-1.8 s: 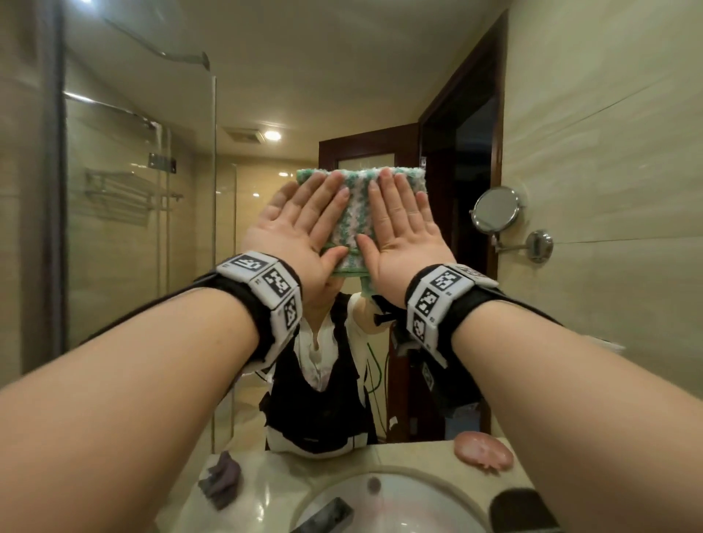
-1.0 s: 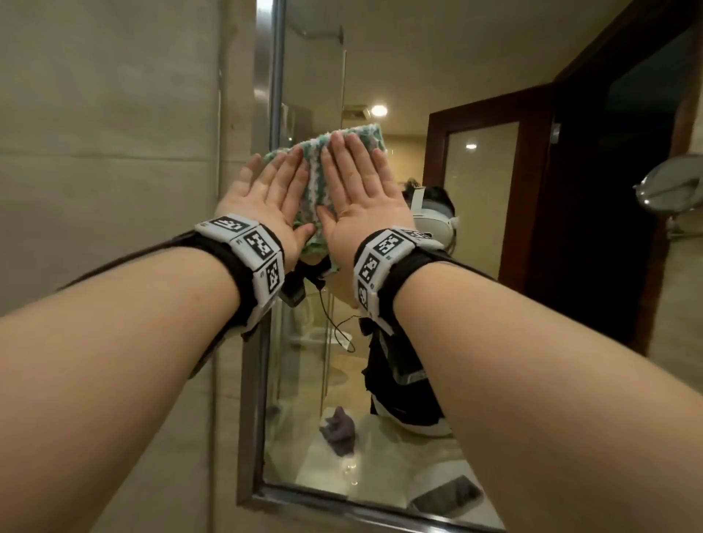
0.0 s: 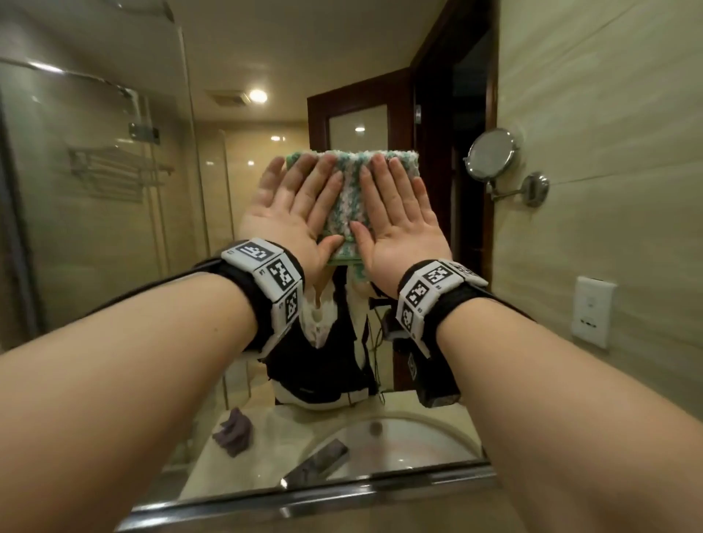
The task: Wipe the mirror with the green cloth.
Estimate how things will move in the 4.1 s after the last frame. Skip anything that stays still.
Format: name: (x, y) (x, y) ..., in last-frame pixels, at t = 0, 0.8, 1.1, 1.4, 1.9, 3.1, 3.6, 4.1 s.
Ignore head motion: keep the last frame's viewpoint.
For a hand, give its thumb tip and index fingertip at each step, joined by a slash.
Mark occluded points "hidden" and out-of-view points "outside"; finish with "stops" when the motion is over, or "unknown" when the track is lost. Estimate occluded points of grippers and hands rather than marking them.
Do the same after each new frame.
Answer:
green and white cloth: (350, 204) (500, 243) (446, 255) (385, 261) (206, 270) (242, 317) (408, 329) (408, 339)
left hand: (343, 223)/(329, 159) (489, 265)/(497, 201) (439, 280)/(439, 219) (378, 286)/(369, 225) (205, 293)/(175, 237) (245, 339)/(212, 278) (406, 350)/(388, 295) (403, 363)/(391, 306)
right hand: (353, 222)/(370, 162) (495, 262)/(521, 214) (441, 277)/(461, 227) (389, 279)/(403, 224) (216, 289)/(210, 226) (256, 336)/(255, 283) (411, 345)/(416, 295) (405, 354)/(416, 305)

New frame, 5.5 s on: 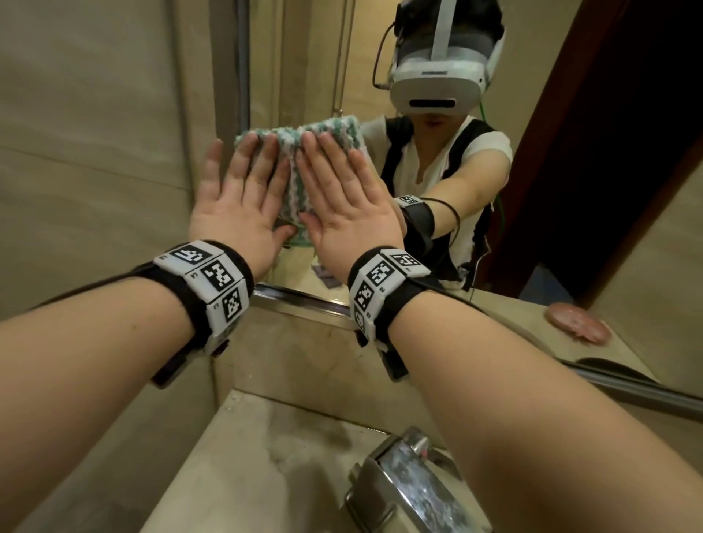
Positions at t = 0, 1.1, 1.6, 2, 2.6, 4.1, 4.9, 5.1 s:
green and white cloth: (295, 179) (634, 287) (637, 294) (524, 272) (315, 241) (361, 309) (533, 356) (570, 367)
left hand: (300, 210)/(270, 141) (601, 309)/(643, 241) (601, 319)/(646, 254) (500, 303)/(519, 239) (315, 269)/(296, 212) (339, 319)/(346, 311) (517, 356)/(514, 344) (552, 365)/(550, 354)
right hand: (309, 206)/(309, 149) (612, 311)/(671, 265) (604, 319)/(669, 271) (505, 297)/(543, 244) (327, 268)/(329, 214) (377, 326)/(363, 302) (547, 376)/(522, 349) (588, 385)/(558, 357)

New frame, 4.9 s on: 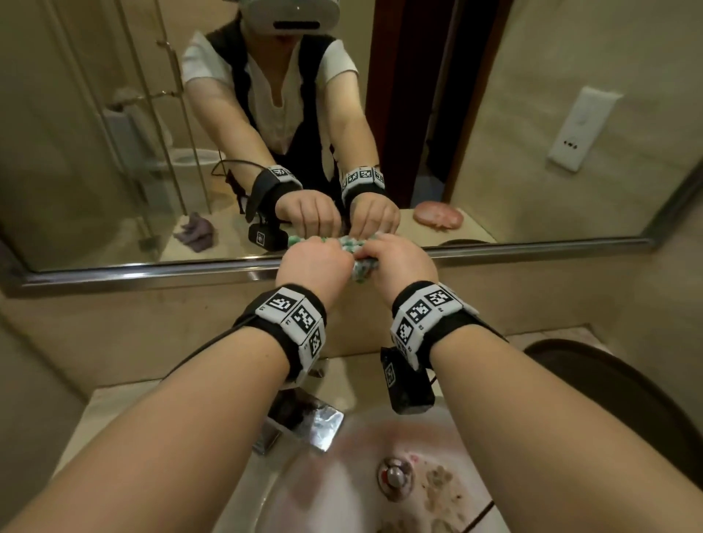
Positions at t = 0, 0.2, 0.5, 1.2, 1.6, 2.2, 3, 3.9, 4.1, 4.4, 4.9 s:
green and white cloth: (355, 254) (385, 253) (458, 246) (582, 241) (623, 237) (631, 227) (512, 198) (568, 186) (620, 181) (671, 181) (676, 180)
left hand: (336, 258)/(339, 248) (367, 256)/(370, 247) (443, 252)/(443, 242) (575, 246)/(569, 235) (635, 249)/(621, 232) (626, 260)/(642, 217) (505, 250)/(505, 200) (566, 236)/(555, 198) (606, 230)/(603, 188) (659, 226)/(648, 187) (662, 226)/(655, 189)
right hand: (369, 267)/(348, 251) (401, 263)/(378, 248) (472, 257)/(448, 243) (595, 253)/(568, 237) (640, 249)/(615, 229) (613, 253)/(630, 221) (508, 238)/(516, 183) (578, 210)/(570, 171) (633, 204)/(637, 154) (680, 204)/(685, 157) (679, 212)/(690, 159)

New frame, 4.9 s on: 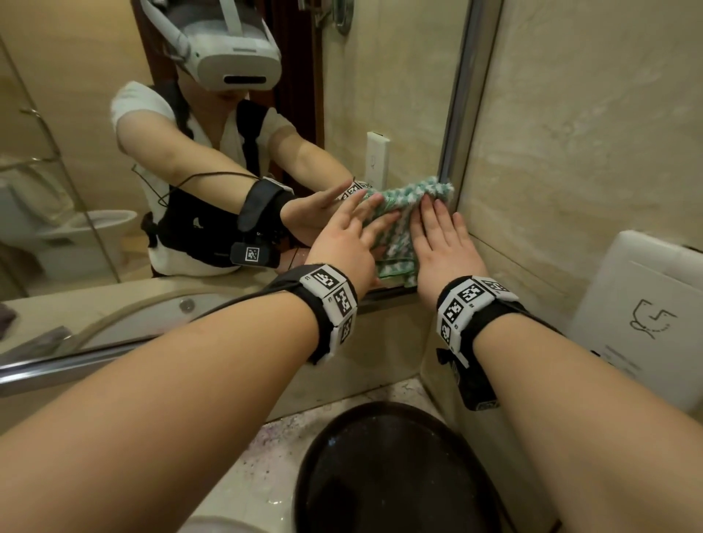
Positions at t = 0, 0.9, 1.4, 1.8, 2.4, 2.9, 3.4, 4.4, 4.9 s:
green and white cloth: (402, 230) (105, 229) (31, 222) (101, 211) (281, 173) (398, 156) (399, 154) (49, 112) outside
left hand: (388, 282)/(390, 240) (92, 296)/(95, 259) (18, 294)/(19, 250) (83, 278)/(85, 249) (260, 217)/(272, 185) (381, 193)/(384, 169) (384, 188)/(393, 151) (32, 170)/(52, 143) outside
right hand: (418, 261)/(415, 206) (144, 264)/(120, 199) (68, 264)/(38, 191) (146, 245)/(108, 179) (301, 218)/(295, 140) (430, 182)/(416, 125) (425, 206)/(421, 125) (123, 183)/(56, 65) (31, 143)/outside

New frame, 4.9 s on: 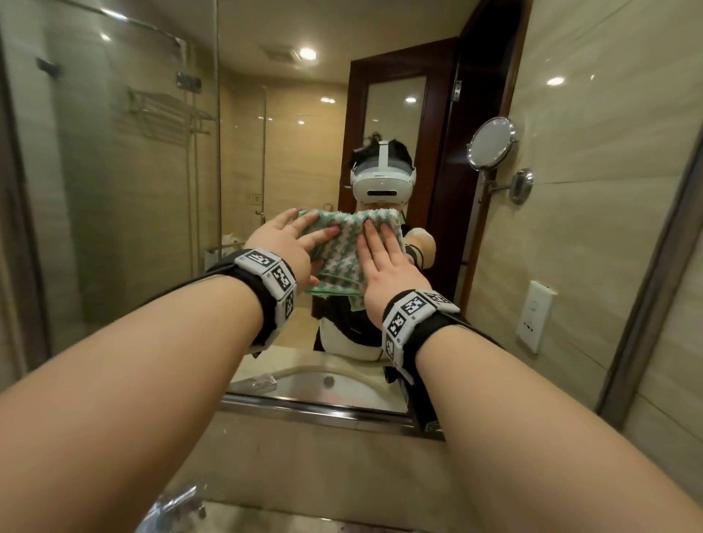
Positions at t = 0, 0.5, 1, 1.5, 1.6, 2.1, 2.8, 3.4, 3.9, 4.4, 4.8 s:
green and white cloth: (345, 252) (384, 249) (502, 244) (615, 247) (616, 248) (538, 234) (363, 198) (385, 190) (554, 191) (632, 192) (604, 189)
left hand: (321, 280)/(328, 258) (353, 275)/(366, 255) (477, 272)/(482, 251) (599, 271)/(600, 241) (600, 272)/(602, 245) (514, 263)/(524, 232) (332, 223)/(350, 199) (361, 210)/(375, 191) (524, 222)/(545, 183) (603, 225)/(630, 164) (584, 217)/(602, 167)
right hand: (365, 281)/(360, 230) (404, 266)/(402, 220) (526, 270)/(526, 220) (634, 277)/(643, 225) (631, 278)/(645, 224) (561, 265)/(565, 207) (364, 224)/(387, 170) (387, 219)/(407, 167) (548, 220)/(581, 164) (613, 222)/(661, 165) (599, 218)/(635, 162)

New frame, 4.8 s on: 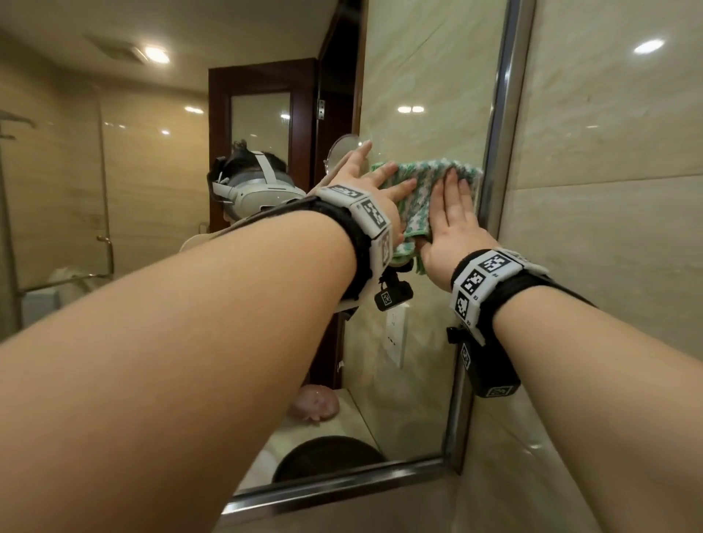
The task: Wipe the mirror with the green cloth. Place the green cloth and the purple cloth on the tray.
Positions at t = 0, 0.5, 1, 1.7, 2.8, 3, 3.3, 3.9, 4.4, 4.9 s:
green and white cloth: (418, 207) (210, 156) (85, 128) (333, 141) (440, 179) (439, 174) (424, 154) (284, 213) hidden outside
left hand: (404, 236)/(415, 185) (190, 171)/(201, 114) (54, 152)/(63, 81) (310, 155)/(308, 144) (405, 157)/(420, 142) (392, 149)/(425, 123) (338, 134)/(393, 97) unknown
right hand: (418, 236)/(440, 180) (221, 198)/(235, 119) (86, 172)/(104, 83) (332, 174)/(352, 106) (469, 181)/(457, 148) (466, 171)/(457, 146) (457, 132)/(450, 113) (364, 111)/(350, 49) outside outside

